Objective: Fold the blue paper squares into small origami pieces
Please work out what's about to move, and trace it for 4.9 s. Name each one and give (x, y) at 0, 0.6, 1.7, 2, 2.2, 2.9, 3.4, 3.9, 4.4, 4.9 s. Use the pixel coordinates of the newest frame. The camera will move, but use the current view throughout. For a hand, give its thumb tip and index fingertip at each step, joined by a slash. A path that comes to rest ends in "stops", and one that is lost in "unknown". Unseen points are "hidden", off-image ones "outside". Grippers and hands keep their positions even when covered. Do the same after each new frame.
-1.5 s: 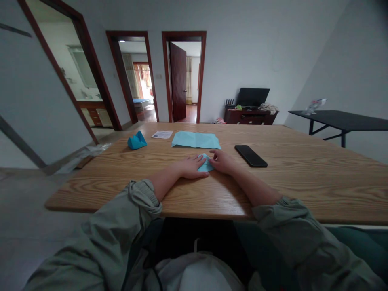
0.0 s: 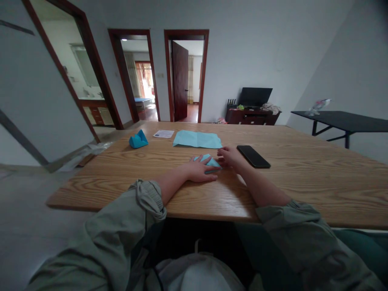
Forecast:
light blue origami boat: (209, 162) (208, 162) (186, 134) (184, 137) (184, 137) (192, 144) (200, 158) stops
left hand: (218, 179)/(220, 169) (214, 174)/(214, 162) (183, 130)/(185, 123) (178, 130)/(173, 128) (179, 131)/(173, 129) (186, 136)/(184, 132) (193, 158)/(195, 156) (197, 162)/(195, 164) (195, 156)/(198, 151) (198, 160)/(201, 157)

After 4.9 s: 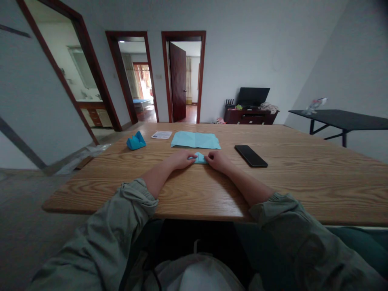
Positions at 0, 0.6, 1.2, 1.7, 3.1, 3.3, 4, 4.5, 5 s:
light blue origami boat: (200, 158) (198, 158) (198, 157) (198, 156) (198, 156) (197, 156) (199, 152) (205, 151) (199, 146)
left hand: (195, 161)/(198, 158) (194, 161)/(197, 159) (199, 163)/(200, 160) (200, 166)/(197, 167) (190, 163)/(189, 159) (190, 163)/(192, 160) (195, 157)/(195, 139) (202, 162)/(205, 151) (201, 150)/(201, 143)
right hand: (205, 157)/(208, 162) (202, 159)/(202, 158) (202, 159)/(201, 158) (202, 159)/(200, 157) (208, 163)/(210, 162) (208, 162)/(209, 162) (206, 157)/(205, 157) (207, 152)/(205, 153) (197, 159)/(198, 144)

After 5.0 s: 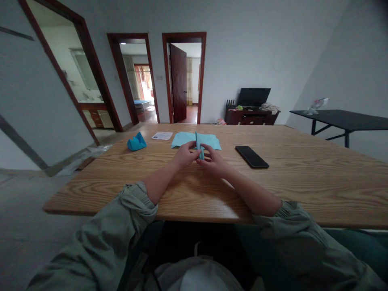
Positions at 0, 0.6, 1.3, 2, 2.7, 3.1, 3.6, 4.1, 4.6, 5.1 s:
light blue origami boat: (199, 147) (203, 152) (201, 160) (207, 153) (204, 160) (204, 166) stops
left hand: (202, 151)/(201, 143) (204, 156)/(202, 143) (197, 155)/(200, 153) (204, 153)/(205, 146) (199, 156)/(202, 153) (197, 166)/(206, 158) (201, 167)/(206, 162) (205, 170)/(203, 160) (207, 171)/(203, 159) (203, 168)/(199, 158)
right hand: (198, 161)/(199, 145) (201, 159)/(203, 143) (207, 158)/(201, 153) (206, 153)/(207, 153) (211, 157)/(209, 159) (211, 164)/(203, 158) (209, 166)/(204, 160) (205, 168)/(205, 158) (204, 169)/(203, 159) (206, 166)/(206, 157)

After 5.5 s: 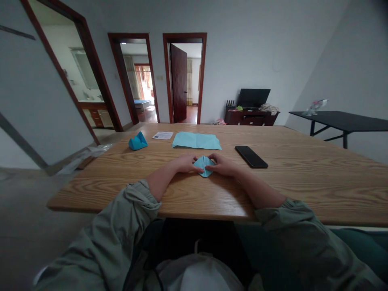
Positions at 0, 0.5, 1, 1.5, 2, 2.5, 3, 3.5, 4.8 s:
light blue origami boat: (204, 166) (206, 157) (206, 158) (206, 159) (204, 163) (205, 165) (203, 163) stops
left hand: (204, 173)/(199, 163) (205, 161)/(202, 157) (206, 160)/(206, 158) (205, 159)/(205, 157) (203, 160)/(202, 157) (198, 161)/(198, 160) (194, 160)/(196, 160) (189, 163)/(196, 162) (185, 161)/(193, 162)
right hand: (207, 168)/(208, 160) (207, 159)/(207, 158) (207, 155)/(206, 154) (207, 156)/(208, 157) (209, 157)/(209, 157) (210, 159)/(209, 159) (215, 158)/(214, 159) (219, 159)/(216, 160) (221, 161)/(214, 163)

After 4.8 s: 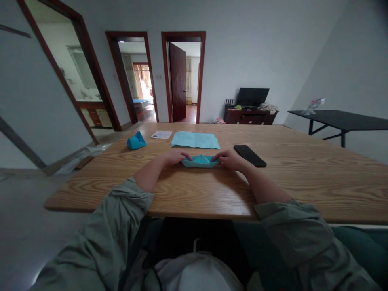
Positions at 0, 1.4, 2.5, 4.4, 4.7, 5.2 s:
light blue origami boat: (201, 162) (180, 138) (156, 139) stops
light blue paper sheet: (195, 140) (195, 140) (195, 140) (206, 162) (202, 164) (202, 165)
left hand: (183, 161)/(191, 161) (175, 144)/(173, 143) (156, 142)/(154, 136) (200, 171)/(206, 169) (187, 156)/(189, 158) (200, 166)/(199, 157)
right hand: (219, 160)/(213, 162) (220, 148)/(219, 144) (218, 151)/(217, 148) (210, 153)/(207, 147) (205, 169)/(202, 160) (205, 166)/(203, 158)

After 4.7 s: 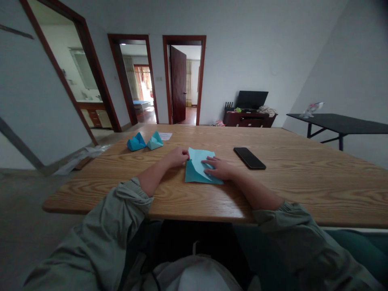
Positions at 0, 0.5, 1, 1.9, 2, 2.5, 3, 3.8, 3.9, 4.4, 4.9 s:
light blue paper sheet: (202, 166) (203, 167) (200, 167) (193, 164) (194, 158) (203, 152) (203, 155) (203, 163) (203, 164) (201, 163) (204, 171)
left hand: (188, 157)/(190, 160) (201, 168)/(199, 159) (186, 161)/(191, 158) (184, 159)/(189, 157) (185, 153)/(188, 151) (192, 147)/(192, 143) (194, 152)/(192, 148) (191, 152)/(192, 153) (193, 154)/(192, 153) (192, 153)/(191, 146) (206, 169)/(205, 160)
right hand: (205, 172)/(202, 162) (205, 169)/(204, 160) (216, 166)/(212, 157) (207, 169)/(204, 165) (208, 162)/(207, 163) (215, 150)/(212, 153) (214, 153)/(211, 153) (215, 157)/(210, 155) (217, 156)/(211, 153) (213, 155)/(211, 153) (205, 166)/(202, 161)

